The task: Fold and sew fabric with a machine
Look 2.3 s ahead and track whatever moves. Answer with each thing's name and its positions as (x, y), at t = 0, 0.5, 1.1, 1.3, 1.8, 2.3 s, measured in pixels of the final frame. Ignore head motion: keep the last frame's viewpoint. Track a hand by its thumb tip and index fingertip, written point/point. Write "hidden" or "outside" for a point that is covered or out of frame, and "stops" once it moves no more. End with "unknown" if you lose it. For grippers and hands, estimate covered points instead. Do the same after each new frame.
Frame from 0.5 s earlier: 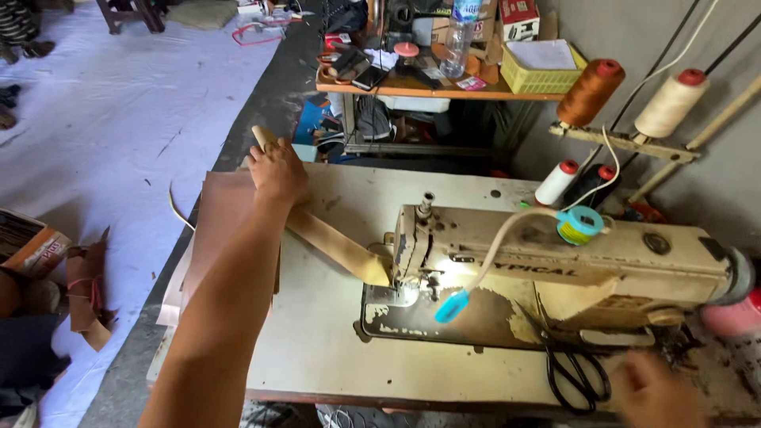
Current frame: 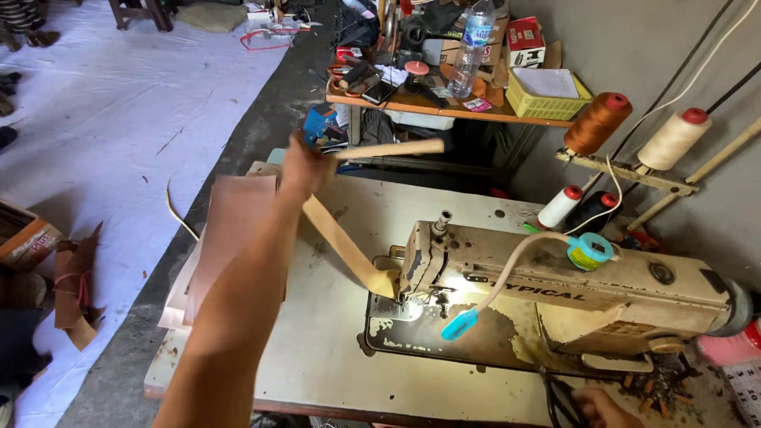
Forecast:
black scissors: (559, 398) (389, 402) (231, 359) (248, 378) (375, 386) hidden
tan folded fabric strip: (357, 152) (124, 189) (66, 334) outside (169, 345) hidden
tan folded fabric strip: (345, 246) (325, 271) (326, 287) (311, 284) stops
left hand: (318, 162)/(307, 141) (165, 214)/(171, 207) (131, 307)/(130, 290) (76, 332)/(68, 338) (163, 372)/(145, 361) (145, 331)/(137, 333)
right hand: (553, 412)/(566, 390) (405, 419)/(390, 412) (242, 345)/(215, 397) (246, 375)/(245, 409) (381, 395)/(383, 415) (565, 387)/(569, 370)

